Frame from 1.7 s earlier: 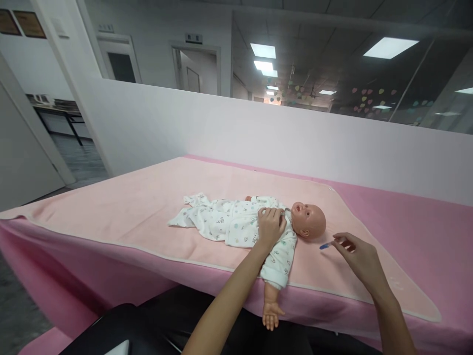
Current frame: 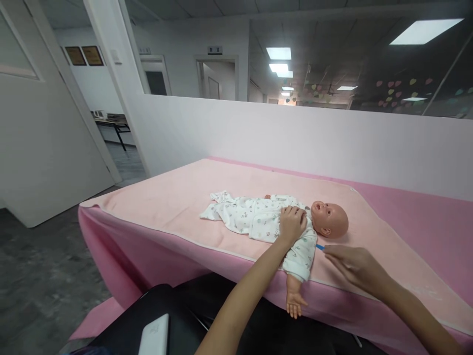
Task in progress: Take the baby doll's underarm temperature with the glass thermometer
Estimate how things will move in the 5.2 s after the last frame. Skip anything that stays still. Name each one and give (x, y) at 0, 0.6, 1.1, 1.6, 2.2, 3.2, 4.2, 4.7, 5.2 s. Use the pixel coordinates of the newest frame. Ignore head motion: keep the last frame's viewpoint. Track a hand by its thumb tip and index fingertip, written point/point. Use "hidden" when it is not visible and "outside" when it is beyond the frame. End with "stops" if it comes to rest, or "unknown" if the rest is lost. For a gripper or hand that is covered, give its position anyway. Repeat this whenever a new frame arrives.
glass thermometer with blue end: (348, 241) (351, 244) (343, 255) stops
left hand: (303, 215)/(305, 214) (303, 213)/(304, 212) (302, 213)/(304, 212) (301, 213)/(304, 210) (296, 209)/(299, 209) (294, 206)/(297, 208) (295, 208)/(298, 209) (287, 211)/(289, 209) (286, 214)/(289, 212)

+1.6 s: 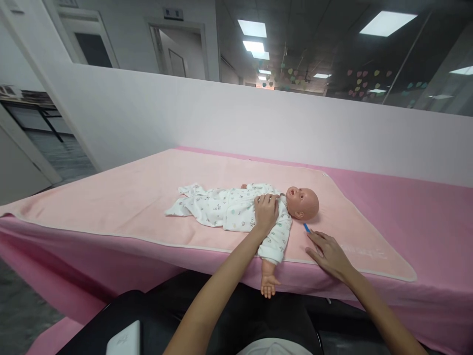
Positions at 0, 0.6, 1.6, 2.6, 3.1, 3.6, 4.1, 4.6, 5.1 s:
left hand: (276, 201)/(280, 198) (272, 199)/(274, 198) (270, 196)/(273, 197) (271, 197)/(273, 198) (262, 201)/(264, 199) (262, 204)/(265, 202) (260, 199)/(261, 200) (259, 203)/(263, 201) (260, 204)/(261, 203)
right hand: (308, 247)/(306, 234) (274, 199)/(267, 188) (268, 201)/(269, 194) (272, 201)/(270, 192) (277, 202)/(271, 197) stops

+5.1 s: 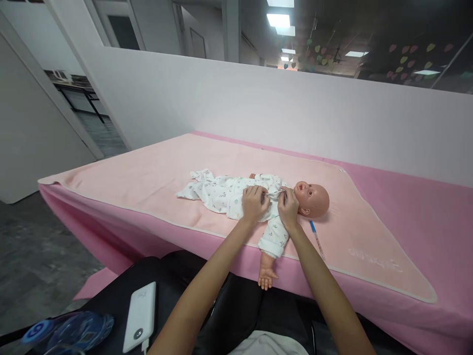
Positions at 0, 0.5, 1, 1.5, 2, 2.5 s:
right hand: (284, 193)/(279, 189) (284, 193)/(278, 191) (285, 196)/(278, 190) (276, 195)/(273, 187) (273, 193)/(269, 194) (271, 194)/(270, 190)

